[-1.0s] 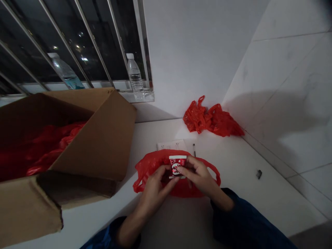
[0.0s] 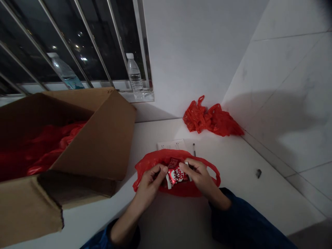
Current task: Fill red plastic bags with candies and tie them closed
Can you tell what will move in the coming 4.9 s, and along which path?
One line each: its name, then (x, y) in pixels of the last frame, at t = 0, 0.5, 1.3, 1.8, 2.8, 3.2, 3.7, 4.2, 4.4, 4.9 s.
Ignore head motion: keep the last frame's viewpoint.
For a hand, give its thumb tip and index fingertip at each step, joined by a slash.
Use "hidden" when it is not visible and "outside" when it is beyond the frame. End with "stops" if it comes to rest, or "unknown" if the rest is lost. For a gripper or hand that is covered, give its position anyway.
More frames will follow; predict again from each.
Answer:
red plastic bag of candies: (176, 173) (176, 173) (176, 173) (177, 175) (165, 184) (166, 190) (169, 183) (167, 182) (166, 179) (172, 183)
red and white candy packet: (177, 175) (176, 170) (177, 162) (176, 162) hidden hidden hidden hidden hidden hidden
left hand: (169, 168)/(169, 179) (175, 175)/(178, 174) (151, 169)/(151, 160) (144, 182)/(141, 163) (148, 160)/(160, 147) (171, 173)/(163, 144) (168, 163)/(173, 144) (162, 147)/(171, 145) (156, 143)/(161, 137) (164, 157)/(169, 141)
right hand: (181, 164)/(188, 174) (178, 167)/(183, 171) (185, 164)/(182, 155) (215, 171)/(221, 159) (180, 153)/(184, 132) (170, 159)/(162, 161) (172, 162)/(172, 165) (180, 159)/(180, 164) (189, 180)/(194, 182) (180, 155)/(183, 152)

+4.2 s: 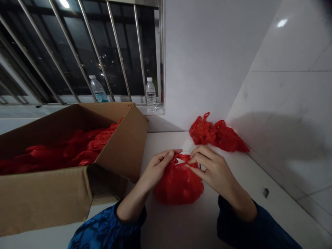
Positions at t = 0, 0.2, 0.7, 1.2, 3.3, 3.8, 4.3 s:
red plastic bag of candies: (178, 183) (178, 181) (184, 182) (182, 192) hidden (94, 138) (90, 141)
left hand: (176, 152)/(182, 152) (170, 149)/(173, 146) (179, 160)/(182, 148) (98, 182)/(101, 157) unknown
right hand: (191, 164)/(191, 168) (197, 182)/(202, 185) (191, 160)/(193, 159) (188, 179)/(182, 178) (187, 163)/(185, 159) (191, 178)/(190, 177) (192, 178)/(190, 177)

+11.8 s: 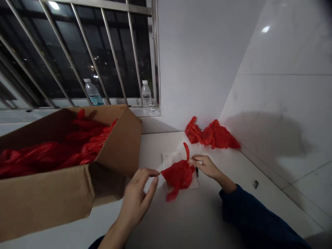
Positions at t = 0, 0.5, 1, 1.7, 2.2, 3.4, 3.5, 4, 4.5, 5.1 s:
small red and white patterned candy: hidden hidden hidden hidden hidden hidden hidden (190, 169) (175, 168) (178, 175)
left hand: (155, 182)/(158, 180) (178, 178)/(180, 175) (154, 167)/(153, 165) (157, 169)/(158, 163) (181, 182)/(180, 181) (169, 195)/(169, 186) (169, 195)/(166, 189) (165, 178)/(166, 180) (171, 178)/(170, 176) (176, 180)/(175, 183)
right hand: (192, 159)/(192, 166) (185, 176)/(188, 173) (199, 168)/(198, 165) (211, 165)/(210, 165) (189, 176)/(188, 180) (187, 184)/(180, 166) (189, 183)/(181, 166) (190, 170)/(187, 169) (175, 172)/(176, 172) (181, 167)/(181, 174)

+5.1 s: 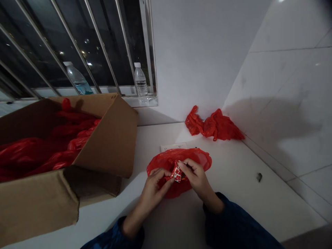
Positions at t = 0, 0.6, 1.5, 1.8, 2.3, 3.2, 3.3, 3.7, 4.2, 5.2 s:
small red and white patterned candy: (177, 172) (185, 164) hidden hidden hidden hidden hidden hidden hidden hidden
pink and white wrapped candy: hidden hidden (169, 173) (174, 171) (175, 171) (187, 164) (185, 163) hidden hidden hidden
left hand: (174, 178)/(173, 180) (171, 182)/(173, 179) (167, 181)/(170, 169) (169, 177)/(168, 162) (168, 174)/(166, 180) (171, 179)/(172, 178) (173, 181)/(174, 179) (173, 184)/(170, 190) (168, 177)/(170, 167) (153, 152)/(152, 149)
right hand: (179, 164)/(180, 171) (185, 166)/(180, 159) (179, 176)/(173, 164) (173, 175)/(172, 167) (180, 165)/(183, 173) (187, 161)/(187, 161) (188, 161)/(187, 156) (187, 171)/(185, 170) (181, 170)/(176, 163) (205, 127)/(201, 127)

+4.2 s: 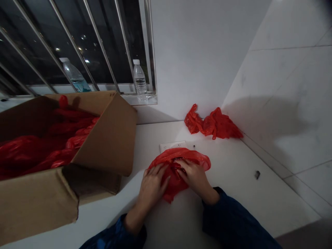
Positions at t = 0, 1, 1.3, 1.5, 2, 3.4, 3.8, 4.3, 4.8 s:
red plastic bag of candies: (176, 170) (179, 166) (177, 159) (175, 164) (177, 162) (166, 163) (176, 164) (170, 169) (169, 162)
left hand: (167, 175)/(170, 165) (153, 150)/(152, 147) (151, 124)/(151, 120) (167, 136)/(169, 129) (179, 145)/(179, 131) (152, 130)/(153, 126) (201, 170)/(183, 130) (177, 146)/(179, 148) (179, 144)/(176, 140)
right hand: (180, 168)/(175, 161) (205, 124)/(201, 124) (196, 124)/(194, 119) (167, 152)/(170, 128) (186, 128)/(180, 130) (194, 156)/(197, 154) (187, 142)/(186, 143) unknown

